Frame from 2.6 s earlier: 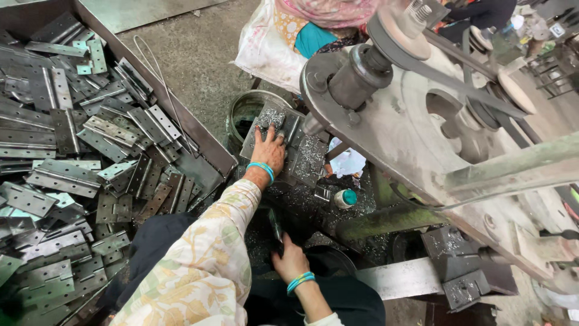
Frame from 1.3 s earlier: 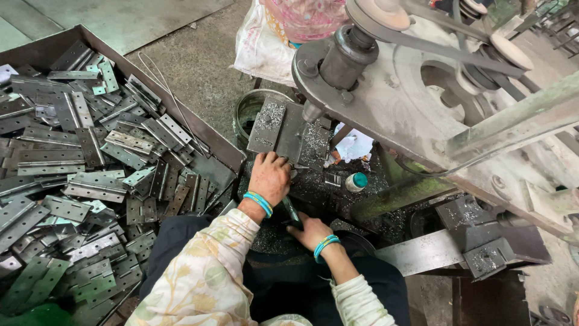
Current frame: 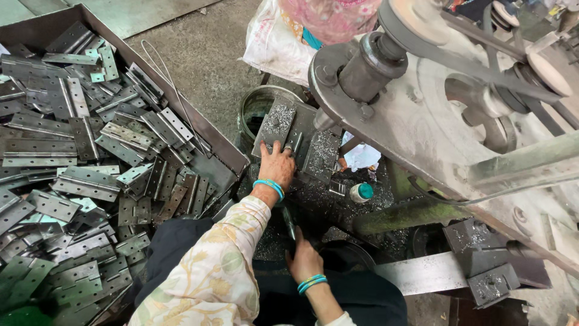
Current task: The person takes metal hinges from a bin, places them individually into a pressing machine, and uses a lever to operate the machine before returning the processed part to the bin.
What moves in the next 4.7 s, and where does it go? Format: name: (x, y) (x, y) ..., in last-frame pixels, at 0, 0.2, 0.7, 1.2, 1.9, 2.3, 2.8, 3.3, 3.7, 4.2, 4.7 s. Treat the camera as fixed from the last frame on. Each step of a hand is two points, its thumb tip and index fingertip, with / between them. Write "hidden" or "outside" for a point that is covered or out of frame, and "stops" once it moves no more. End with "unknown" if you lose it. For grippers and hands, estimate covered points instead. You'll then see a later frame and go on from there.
small steel hinge: (293, 147) (297, 146) (296, 138) (299, 136) (303, 127) (301, 130) (303, 121) (303, 127) (303, 123) (302, 118) (300, 125)
left hand: (290, 166)/(288, 163) (288, 166)/(288, 160) (291, 158)/(289, 154) (293, 152)/(292, 150) (300, 149)/(296, 143) (293, 154)/(291, 149) (296, 153)/(294, 148) (298, 153)/(293, 143) (296, 151)/(293, 144) (290, 144)/(287, 135) (180, 163)/(174, 148)

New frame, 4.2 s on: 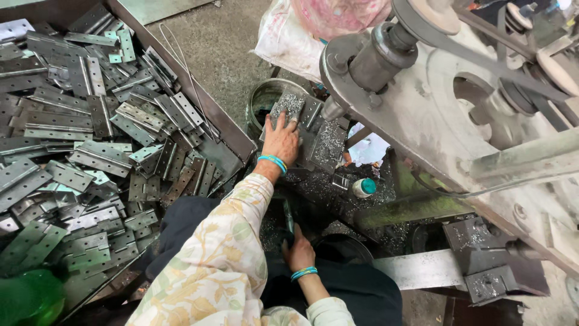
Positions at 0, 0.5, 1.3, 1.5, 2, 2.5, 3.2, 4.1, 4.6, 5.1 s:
small steel hinge: (311, 115) (309, 121) (309, 121) (309, 121) (309, 121) (309, 121) (309, 121) (309, 121) (310, 111) (312, 102)
small steel hinge: hidden (176, 166) (177, 176) (175, 176) (176, 172) (184, 147) (293, 148) (296, 141) (298, 135) (302, 126)
left hand: (298, 138)/(295, 129) (191, 148)/(188, 133) (183, 183)/(185, 176) (181, 186)/(183, 176) (181, 181)/(183, 173) (189, 153)/(183, 142) (293, 155)/(292, 142) (294, 162)/(292, 154) (294, 161)/(294, 153) (296, 148)/(295, 143)

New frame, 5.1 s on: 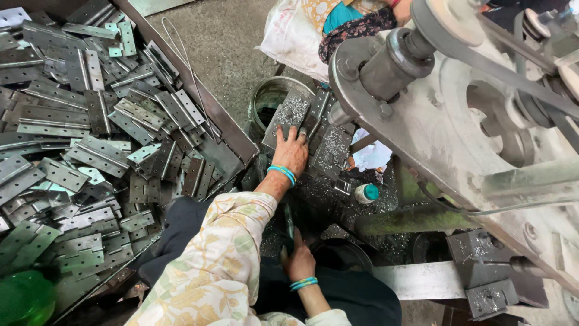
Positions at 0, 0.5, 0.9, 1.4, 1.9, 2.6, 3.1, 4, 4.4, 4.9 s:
dark metal machine lever: (289, 221) (294, 215) (291, 223) (289, 223) (293, 221) (302, 215) (304, 213) (303, 214) (292, 229) (289, 223)
small steel hinge: (309, 129) (311, 128) (315, 125) (315, 117) (311, 127) (309, 156) (318, 161) (309, 145) (311, 145) (310, 133)
left hand: (303, 152)/(302, 146) (305, 146)/(303, 145) (303, 149)/(302, 143) (307, 145)/(305, 141) (302, 152)/(300, 149) (300, 175)/(300, 167) (311, 160)/(308, 151) (305, 166)/(302, 157) (303, 164)/(301, 156) (303, 154)/(302, 149)
right hand: (282, 248)/(297, 225) (293, 241)/(303, 222) (286, 250)/(299, 229) (283, 248)/(295, 227) (291, 244)/(303, 224) (298, 238)/(308, 221) (327, 190)/(338, 175) (301, 231)/(310, 212) (286, 256)/(299, 233) (283, 250)/(296, 226)

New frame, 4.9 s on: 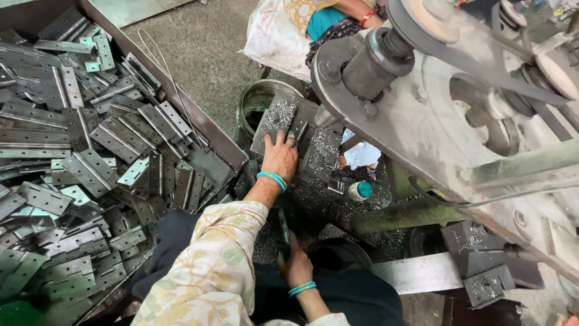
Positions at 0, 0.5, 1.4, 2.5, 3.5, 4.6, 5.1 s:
dark metal machine lever: (284, 227) (290, 225) (286, 228) (291, 219) (287, 224) (293, 219) (290, 218)
small steel hinge: (299, 135) (304, 129) (305, 121) (305, 131) (305, 131) (305, 131) (302, 118)
small steel hinge: hidden hidden hidden (197, 182) (184, 185) (291, 152) (294, 145)
left hand: (293, 156)/(292, 152) (297, 148)/(296, 144) (297, 152)/(294, 145) (198, 193)/(194, 181) (194, 202)/(195, 182) (291, 182)/(297, 164) (291, 170)/(295, 163)
right hand: (280, 255)/(292, 230) (289, 254)/(301, 230) (284, 253)/(295, 233) (291, 244)/(299, 226) (284, 251)/(296, 226) (289, 248)/(300, 226) (286, 245)/(297, 222)

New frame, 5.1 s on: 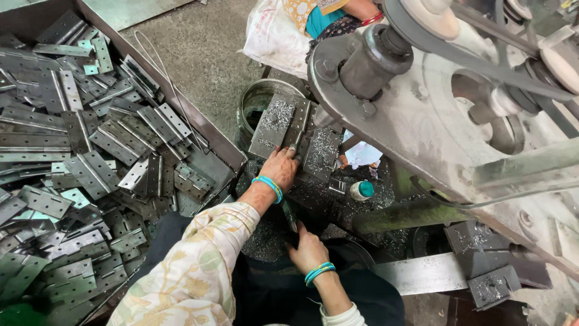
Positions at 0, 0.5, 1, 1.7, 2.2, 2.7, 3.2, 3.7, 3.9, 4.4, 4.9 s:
dark metal machine lever: (290, 216) (286, 226) (286, 220) (287, 221) (287, 219) (285, 228) (288, 217) (283, 224) (287, 218) (294, 214) (292, 212)
small steel hinge: (293, 142) (296, 141) (294, 130) (296, 130) (298, 123) (298, 127) (297, 125) (300, 112) (299, 118) (294, 152) (302, 168)
left hand: (291, 168)/(295, 160) (292, 166)/(293, 158) (292, 154)/(289, 149) (290, 152)/(289, 145) (292, 145)/(292, 137) (291, 151)/(289, 140) (290, 151)/(289, 140) (295, 144)/(290, 134) (290, 143)/(289, 137) (287, 173)/(286, 165) (299, 173)/(300, 163)
right hand: (288, 244)/(298, 220) (282, 253)/(291, 231) (283, 247)/(295, 222) (285, 251)/(296, 224) (285, 246)/(296, 225) (280, 254)/(292, 230) (288, 240)/(298, 220) (280, 252)/(293, 229) (287, 244)/(298, 223) (293, 238)/(299, 220) (297, 222)/(308, 206)

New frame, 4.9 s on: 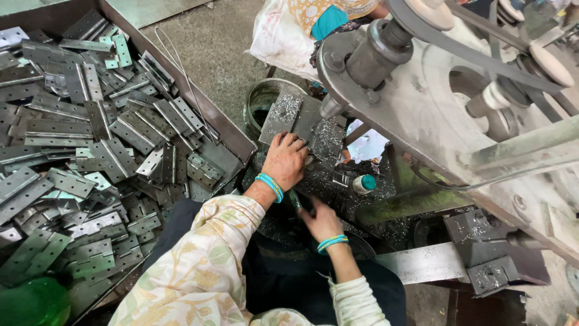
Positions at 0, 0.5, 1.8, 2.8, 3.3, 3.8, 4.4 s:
dark metal machine lever: (296, 202) (297, 211) (291, 207) (290, 211) (288, 213) (292, 212) (289, 217)
small steel hinge: (306, 158) (307, 149) (298, 126) (301, 119) (303, 113) stops
left hand: (303, 163)/(304, 153) (282, 137)/(283, 126) (297, 145)/(295, 141) (295, 146)/(293, 140) (298, 140)/(295, 135) (301, 140)/(296, 132) (300, 138)/(298, 128)
right hand: (300, 211)/(311, 197) (319, 164)/(325, 153) (292, 233)/(301, 211) (288, 238)/(299, 216) (286, 237)/(296, 217) (290, 234)/(300, 215) (285, 242)/(297, 221)

